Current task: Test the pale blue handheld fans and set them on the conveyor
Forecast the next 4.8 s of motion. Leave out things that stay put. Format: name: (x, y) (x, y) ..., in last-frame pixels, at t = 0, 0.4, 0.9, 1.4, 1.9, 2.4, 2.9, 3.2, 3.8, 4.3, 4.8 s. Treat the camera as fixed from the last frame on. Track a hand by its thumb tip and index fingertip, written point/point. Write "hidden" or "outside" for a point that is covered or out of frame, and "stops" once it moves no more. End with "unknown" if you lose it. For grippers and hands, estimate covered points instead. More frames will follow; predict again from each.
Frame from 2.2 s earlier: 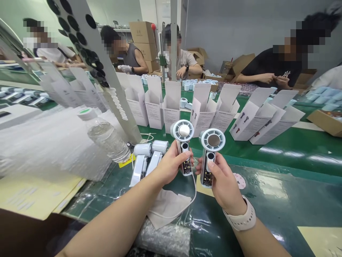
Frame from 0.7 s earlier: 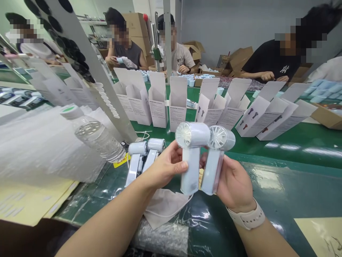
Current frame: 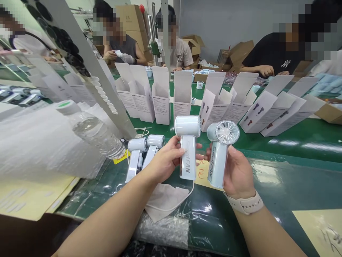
pale blue handheld fan: (188, 145) (195, 147) (195, 149) (196, 148) (193, 168) (135, 149) (138, 150) (178, 157) (274, 157) hidden hidden
pale blue handheld fan: (220, 151) (219, 151) (218, 152) (224, 151) (224, 166) (274, 170) (276, 172) (206, 156) (296, 167) hidden hidden
pale blue handheld fan: (135, 157) (135, 157) (135, 157) (135, 157) (135, 157) (135, 157) (135, 157) (135, 157) (135, 157) (121, 152) (142, 153)
pale blue handheld fan: (152, 150) (152, 150) (152, 150) (152, 150) (152, 150) (152, 150) (152, 150) (152, 150) (158, 145) (160, 143) (184, 153)
left hand: (189, 148)/(191, 139) (193, 153)/(193, 142) (194, 155)/(193, 145) (195, 164)/(195, 146) (199, 168)/(200, 159) (160, 167)/(170, 150) (170, 172)/(169, 152) (186, 171)/(186, 138) (175, 140)/(171, 133) (168, 142)/(164, 133) (181, 163)/(186, 143)
right hand: (228, 143)/(217, 143) (224, 140)/(215, 137) (222, 144)/(212, 143) (210, 160)/(213, 140) (204, 175)/(210, 142) (243, 182)/(242, 174) (253, 166)/(249, 160) (202, 155)/(215, 137) (287, 175)/(291, 156) (281, 158)/(284, 157) (191, 168)/(191, 168)

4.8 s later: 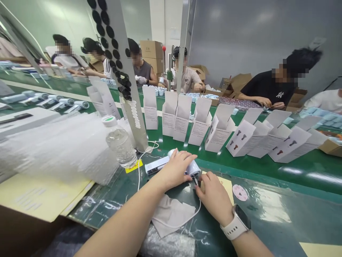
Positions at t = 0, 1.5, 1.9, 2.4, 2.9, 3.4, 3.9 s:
pale blue handheld fan: (161, 163) (182, 155) (186, 156) (190, 158) (188, 170) (195, 151) (192, 151)
pale blue handheld fan: (191, 168) (184, 168) (187, 171) (190, 171) (186, 153) (174, 154) (174, 155)
white charging cable: (187, 221) (187, 229) (187, 230) (188, 228) (191, 229) (183, 229) (182, 229)
left hand: (188, 178)/(194, 159) (177, 180)/(176, 165) (179, 180)/(179, 167) (183, 181)/(184, 172) (193, 160)/(190, 153) (162, 148)/(182, 156) (164, 151)/(183, 158)
right hand: (198, 185)/(197, 185) (193, 198)/(187, 192) (193, 196)/(185, 191) (188, 195)/(184, 192) (189, 187)/(188, 194) (189, 186)/(184, 198) (192, 184)/(188, 198)

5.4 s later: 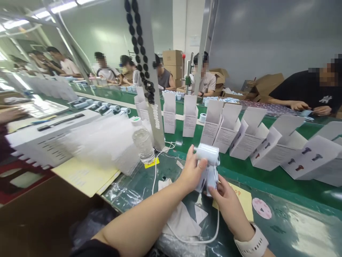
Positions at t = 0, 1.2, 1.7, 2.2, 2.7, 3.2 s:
pale blue handheld fan: (203, 180) (198, 162) stops
pale blue handheld fan: (210, 164) (213, 185) (221, 179) (226, 170) (222, 168) (223, 167)
white charging cable: (203, 242) (199, 233) stops
small white sticker: hidden (159, 129) (197, 157) hidden hidden hidden
left hand: (204, 157)/(205, 155) (157, 129)/(160, 129) (198, 154)/(192, 156) (221, 183)/(217, 188) (217, 178)/(214, 184) (217, 176)/(212, 183)
right hand: (207, 182)/(208, 170) (201, 192)/(201, 183) (209, 187)/(213, 175) (211, 183)/(216, 164) (211, 178)/(226, 162) (211, 179)/(226, 163)

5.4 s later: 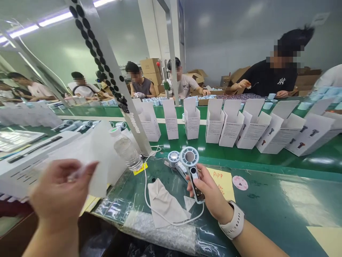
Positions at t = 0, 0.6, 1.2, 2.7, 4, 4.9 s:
pale blue handheld fan: (193, 171) (188, 176) (184, 179) (178, 184) (177, 196) (181, 184)
bubble wrap bag: (92, 161) (153, 173) (151, 172) (150, 176) (155, 164) (162, 156)
left hand: (110, 163)/(96, 169) (167, 195)/(176, 190) (163, 191)/(165, 192) (174, 189)/(172, 191) (158, 191)/(175, 187) (163, 178)/(164, 181)
right hand: (190, 177)/(190, 165) (187, 181)/(188, 172) (183, 184)/(184, 176) (178, 198)/(177, 180) (175, 188)/(171, 198) (188, 176)/(181, 186)

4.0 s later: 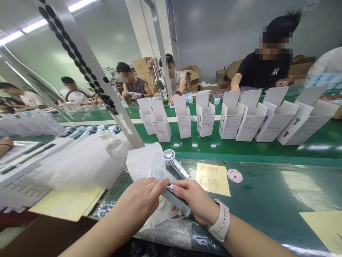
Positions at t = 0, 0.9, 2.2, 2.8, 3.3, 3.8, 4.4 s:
pale blue handheld fan: (176, 164) (176, 164) (176, 164) (176, 165) (179, 166) (174, 159) (190, 172)
pale blue handheld fan: (171, 194) (174, 182) (162, 195) hidden hidden hidden hidden
bubble wrap bag: (147, 164) (155, 156) (159, 182) hidden hidden hidden hidden
left hand: (151, 190)/(169, 185) (157, 177)/(158, 180) (148, 174)/(151, 162) unknown
right hand: (167, 186)/(165, 197) (180, 173)/(175, 184) (210, 186)/(173, 185) (186, 179)/(185, 175) (188, 181)/(185, 177) (183, 179)/(180, 171) (185, 175)/(189, 156)

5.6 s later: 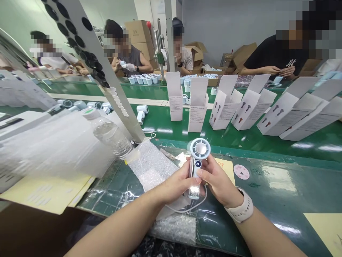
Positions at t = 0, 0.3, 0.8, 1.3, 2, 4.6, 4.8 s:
pale blue handheld fan: (197, 166) (200, 162) (217, 163) (227, 169) (230, 173) outside (290, 156)
white charging cable: (192, 207) (192, 207) (192, 207) (192, 207) (192, 207) (191, 198) (193, 203)
left hand: (205, 179)/(204, 168) (208, 186)/(198, 165) (200, 189)/(209, 162) (201, 184)/(206, 163) (208, 195)/(205, 169) (187, 174)/(193, 166) (186, 174)/(195, 167)
right hand: (195, 168)/(193, 152) (208, 158)/(207, 147) (249, 154)/(228, 142) (241, 152)/(217, 140) (233, 154)/(216, 147) (268, 144)/(274, 145) (270, 160)/(238, 167)

